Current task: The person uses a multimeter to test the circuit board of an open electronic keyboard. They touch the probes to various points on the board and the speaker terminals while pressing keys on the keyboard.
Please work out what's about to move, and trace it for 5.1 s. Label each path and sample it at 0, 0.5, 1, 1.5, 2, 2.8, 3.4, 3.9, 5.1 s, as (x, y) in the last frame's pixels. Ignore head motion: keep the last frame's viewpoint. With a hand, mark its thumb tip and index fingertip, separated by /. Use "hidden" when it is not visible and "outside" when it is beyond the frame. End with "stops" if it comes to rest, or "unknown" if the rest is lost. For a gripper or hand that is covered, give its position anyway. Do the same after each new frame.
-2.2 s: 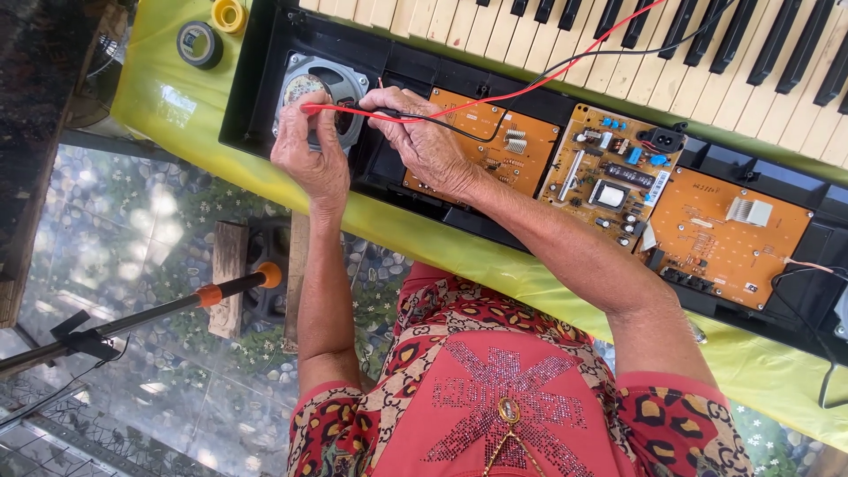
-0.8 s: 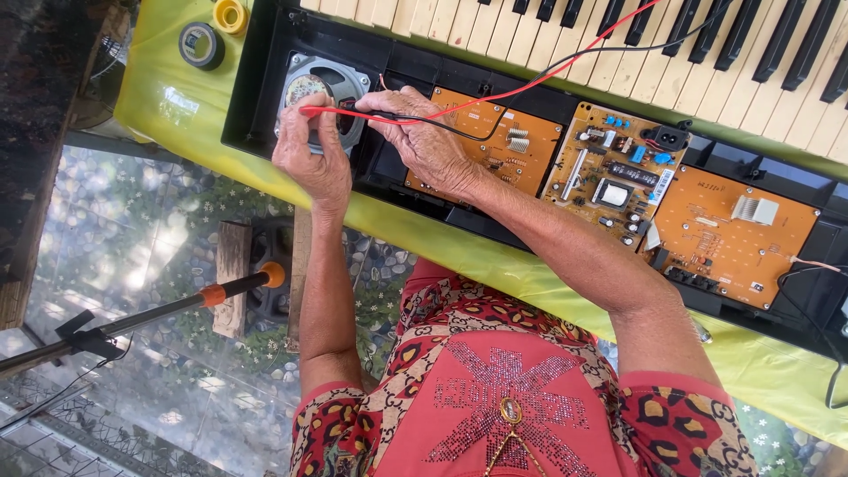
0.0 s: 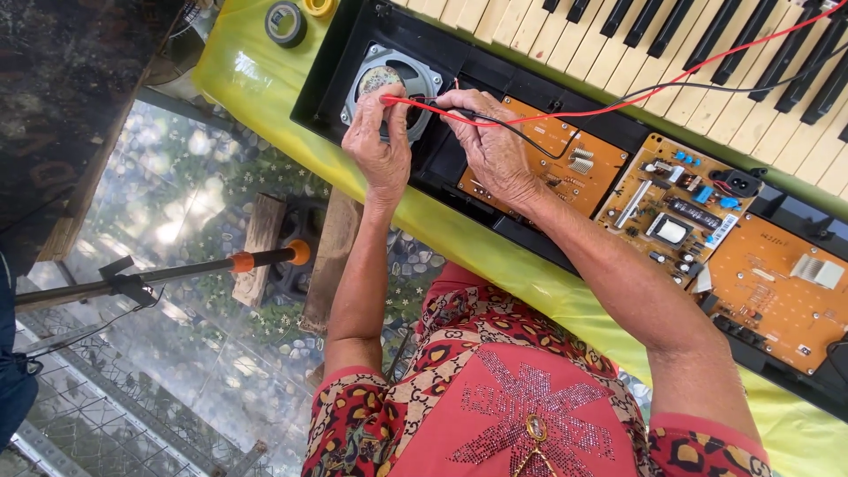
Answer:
red multimeter probe: (390, 101) (401, 99) (417, 117) (507, 112) (507, 111) (499, 111) (508, 112) (654, 133) (770, 134)
black multimeter probe: (454, 111) (477, 110) (544, 105) (567, 113) (563, 118) (569, 115) (587, 112) (833, 143) outside
left hand: (400, 98)/(401, 93) (414, 96)/(413, 90) (435, 113)/(433, 105) (527, 116)/(525, 112) (522, 114)/(524, 104) (516, 113)/(514, 104) (527, 115)/(521, 109) (666, 139)/(672, 130) (777, 146)/(775, 141)
right hand: (446, 112)/(437, 103) (458, 116)/(454, 108) (513, 121)/(515, 124) (555, 114)/(545, 109) (543, 117)/(540, 115) (551, 112)/(551, 109) (572, 110)/(570, 113) outside/(837, 127) (813, 184)/(836, 189)

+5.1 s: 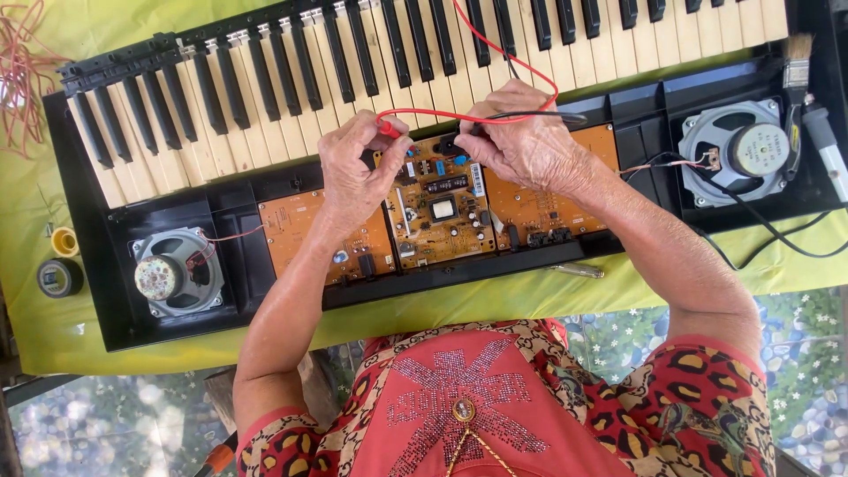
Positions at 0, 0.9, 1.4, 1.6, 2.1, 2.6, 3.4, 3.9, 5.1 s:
black multimeter probe: (496, 119) (480, 133) (480, 137) (481, 136) (474, 130) (482, 123) (476, 124) (479, 127) (471, 149)
right hand: (453, 137)/(471, 128) (459, 140)/(463, 136) (457, 139)/(463, 137) (459, 136)/(463, 135) (460, 135)/(464, 132) (460, 129)/(463, 128) (460, 130)/(463, 129) (461, 132)/(461, 129) (443, 152)/(441, 140)

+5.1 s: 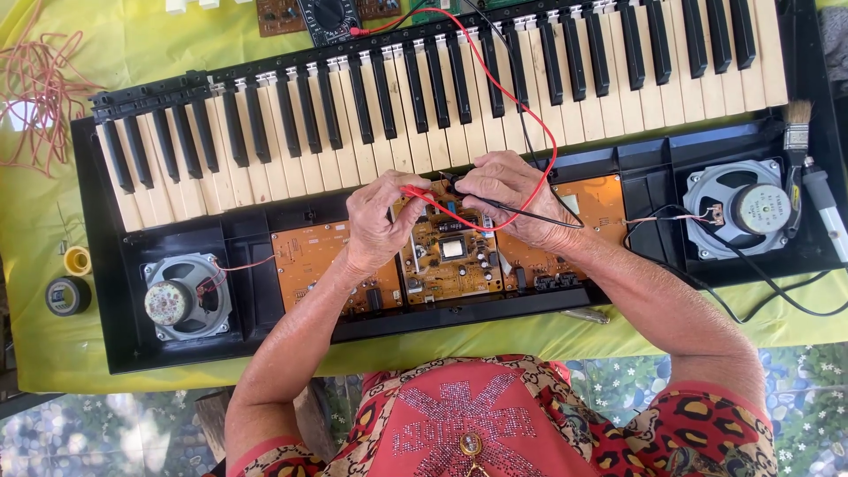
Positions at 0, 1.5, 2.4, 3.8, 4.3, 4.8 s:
black multimeter probe: (485, 200) (488, 189) (486, 193) (501, 186) stops
right hand: (459, 201)/(457, 190) (468, 187)/(466, 182) (467, 187)/(469, 181) (483, 182)/(486, 188) stops

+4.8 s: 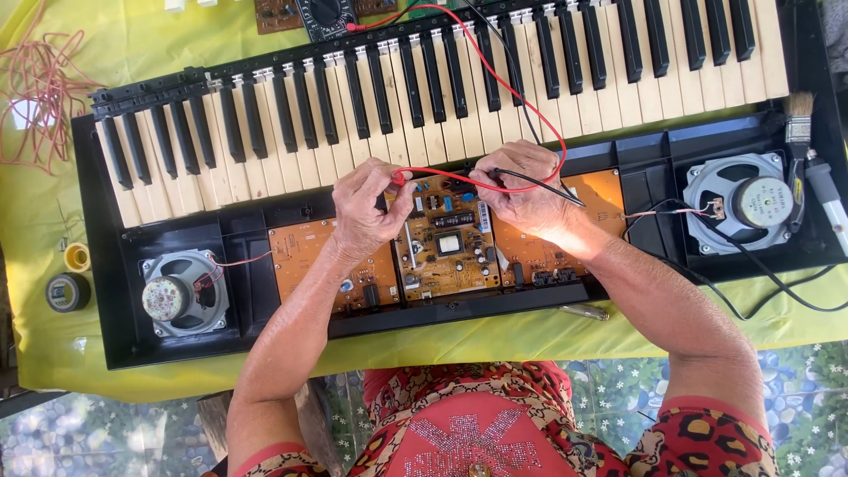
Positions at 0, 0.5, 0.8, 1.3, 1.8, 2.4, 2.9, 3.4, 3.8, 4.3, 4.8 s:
black multimeter probe: (494, 174) (495, 175) (495, 175) (493, 172) (498, 171) (496, 172) (496, 172) (492, 176) (502, 181) (490, 193) (495, 167)
right hand: (474, 170)/(478, 178) (473, 174)/(477, 179) (472, 172)/(476, 177) (470, 172)/(476, 178) (475, 168)/(480, 177) (474, 168)/(479, 176) (470, 171)/(474, 178) (470, 175)/(466, 178) (472, 178)/(470, 183) (466, 195)/(467, 189) (477, 163)/(470, 162)

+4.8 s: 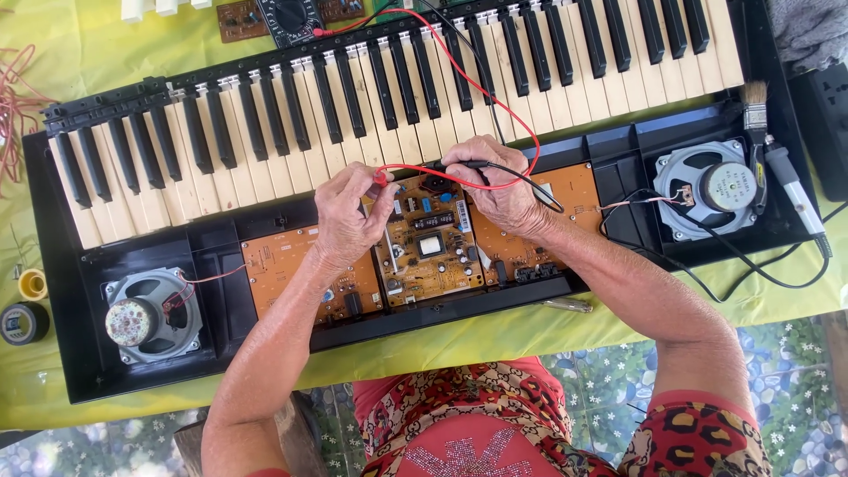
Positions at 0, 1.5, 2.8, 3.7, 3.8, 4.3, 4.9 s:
red multimeter probe: (382, 176) (403, 218) (417, 234) stops
black multimeter probe: (470, 164) (469, 164) (474, 183) (469, 179) (473, 178) (468, 179) (464, 177)
left hand: (392, 183)/(390, 182) (411, 199)/(420, 190) (421, 204)/(428, 183) (420, 201)/(428, 184) (419, 203)/(427, 184) (421, 205)/(428, 185) (419, 204)/(423, 191)

